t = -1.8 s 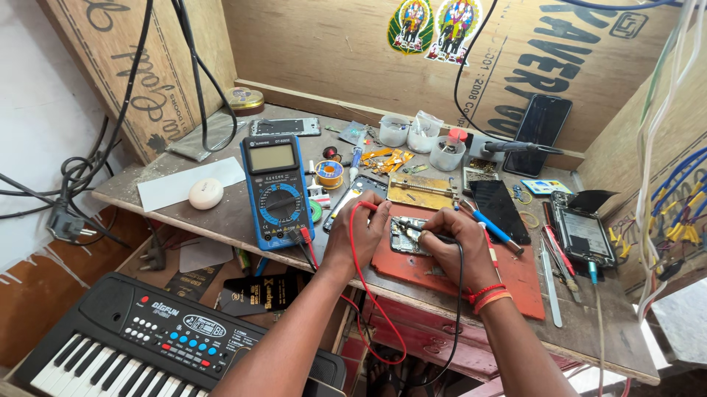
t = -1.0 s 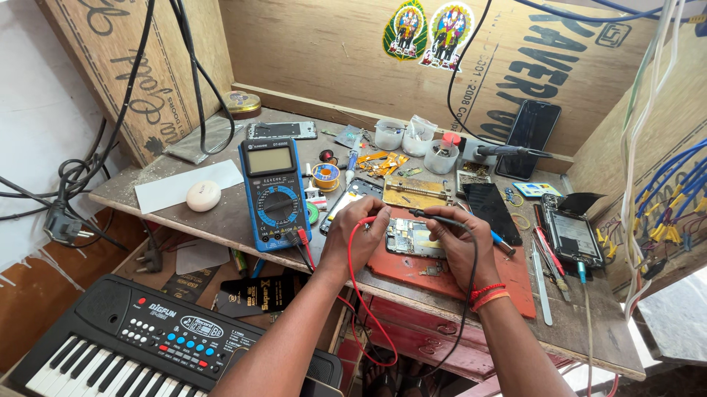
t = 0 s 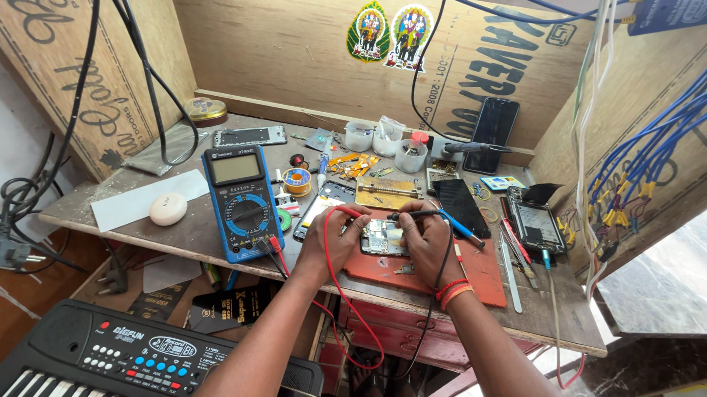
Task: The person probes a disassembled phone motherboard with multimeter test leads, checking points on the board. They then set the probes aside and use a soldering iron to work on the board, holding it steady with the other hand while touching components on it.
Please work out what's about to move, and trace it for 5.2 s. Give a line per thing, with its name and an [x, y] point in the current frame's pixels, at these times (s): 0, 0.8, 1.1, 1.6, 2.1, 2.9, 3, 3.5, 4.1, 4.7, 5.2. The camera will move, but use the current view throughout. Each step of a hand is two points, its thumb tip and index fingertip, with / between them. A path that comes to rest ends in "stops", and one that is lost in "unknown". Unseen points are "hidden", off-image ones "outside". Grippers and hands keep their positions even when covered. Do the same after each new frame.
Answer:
red multimeter test probe: [350, 213] [387, 216] [395, 217] [404, 223] [419, 225] [429, 220] [433, 220] [441, 223] [442, 219] stops
black multimeter test probe: [413, 215] [438, 212] [445, 213] [455, 221] [470, 224] [477, 219] [482, 218] [488, 221] [488, 218] stops
left hand: [367, 217]/[364, 213] [398, 220]/[395, 214] [406, 222]/[402, 216] [417, 228]/[412, 222] [432, 231]/[426, 226] [442, 226]/[436, 219] [446, 226]/[440, 220] [453, 228]/[447, 222] [454, 224]/[449, 218] stops
right hand: [402, 215]/[401, 216] [428, 212]/[424, 214] [435, 214]/[431, 216] [444, 221]/[440, 222] [461, 224]/[455, 225] [469, 219]/[463, 221] [472, 219]/[467, 222] [478, 221]/[473, 222] [479, 218]/[473, 220] stops

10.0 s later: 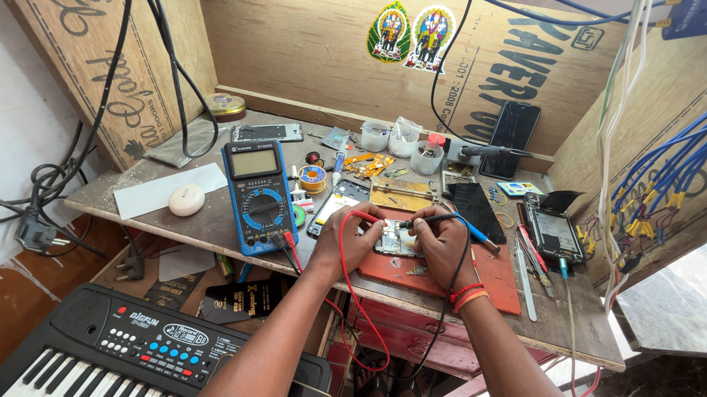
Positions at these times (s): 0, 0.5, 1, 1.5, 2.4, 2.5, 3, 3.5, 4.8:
red multimeter test probe: [370, 217] [373, 218] [376, 220] [381, 221] stops
black multimeter test probe: [426, 219] [429, 221] [432, 221] [437, 223] [439, 220] stops
left hand: [383, 224]/[379, 220] [385, 225]/[382, 221] [390, 226]/[386, 222] [395, 227]/[391, 224] [395, 223]/[391, 219] [395, 224]/[390, 218] [396, 225]/[392, 218] [399, 227]/[395, 222] [399, 225]/[395, 224]
right hand: [417, 221]/[413, 223] [419, 222]/[415, 223] [421, 221]/[417, 223] [427, 222]/[423, 225] [428, 222]/[423, 224] [427, 221]/[424, 223] [430, 221]/[427, 221] [432, 224]/[429, 224] [436, 220]/[432, 223]

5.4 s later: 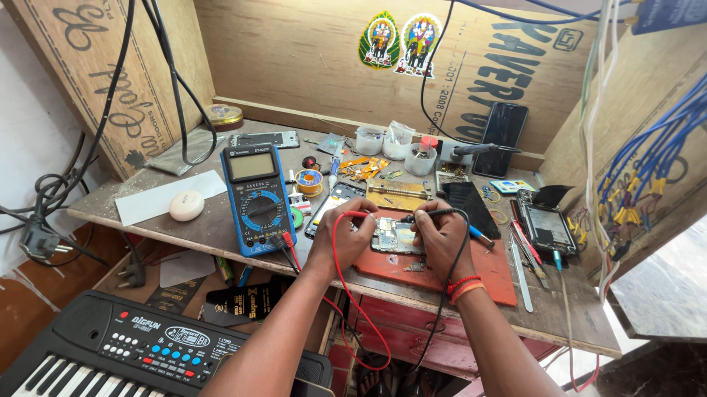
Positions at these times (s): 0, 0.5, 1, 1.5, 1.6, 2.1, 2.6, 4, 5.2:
red multimeter test probe: [358, 214] [364, 222] [375, 221] [383, 228] [387, 228] [378, 223] [364, 226] hidden hidden
black multimeter test probe: [428, 214] [441, 214] [436, 225] [413, 225] [407, 220] [391, 210] [359, 223] hidden hidden
blue-handled pen-shaped repair tool: [473, 230] [473, 230] [473, 230] [473, 230] [473, 230] [473, 230] [458, 213] [449, 157] [433, 208]
left hand: [373, 216]/[372, 211] [379, 221]/[378, 215] [385, 218]/[380, 205] [381, 221]/[388, 201] [380, 220]/[391, 200] [387, 231]/[385, 207] [368, 225]/[369, 216] [393, 238]/[379, 214] [396, 239]/[383, 214]
right hand: [418, 211]/[415, 216] [430, 211]/[424, 212] [424, 217]/[426, 209] [419, 225]/[414, 198] [413, 226]/[409, 197] [412, 233]/[408, 191] [467, 225]/[476, 206] [442, 176]/[442, 162] [419, 206]/[418, 209]

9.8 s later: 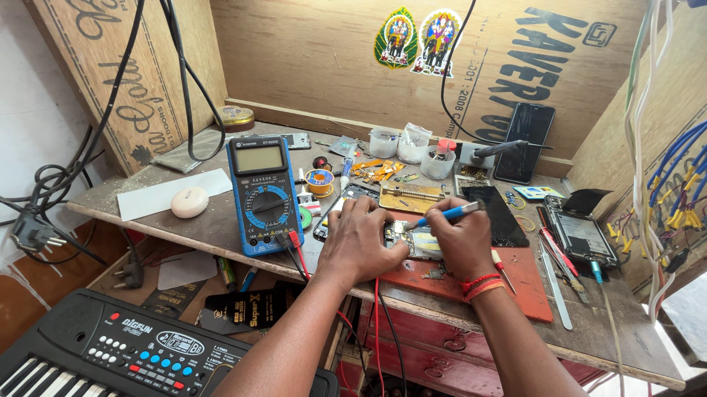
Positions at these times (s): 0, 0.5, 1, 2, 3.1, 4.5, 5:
blue-handled pen-shaped repair tool: [447, 214] [449, 213] [450, 211] [456, 211] [461, 206] [458, 208] [454, 208]
right hand: [430, 211]/[431, 217] [433, 210]/[435, 217] [432, 209]/[432, 215] [438, 208]/[440, 217] [445, 203]/[444, 211] [440, 207]/[440, 209] [438, 207]/[438, 209]

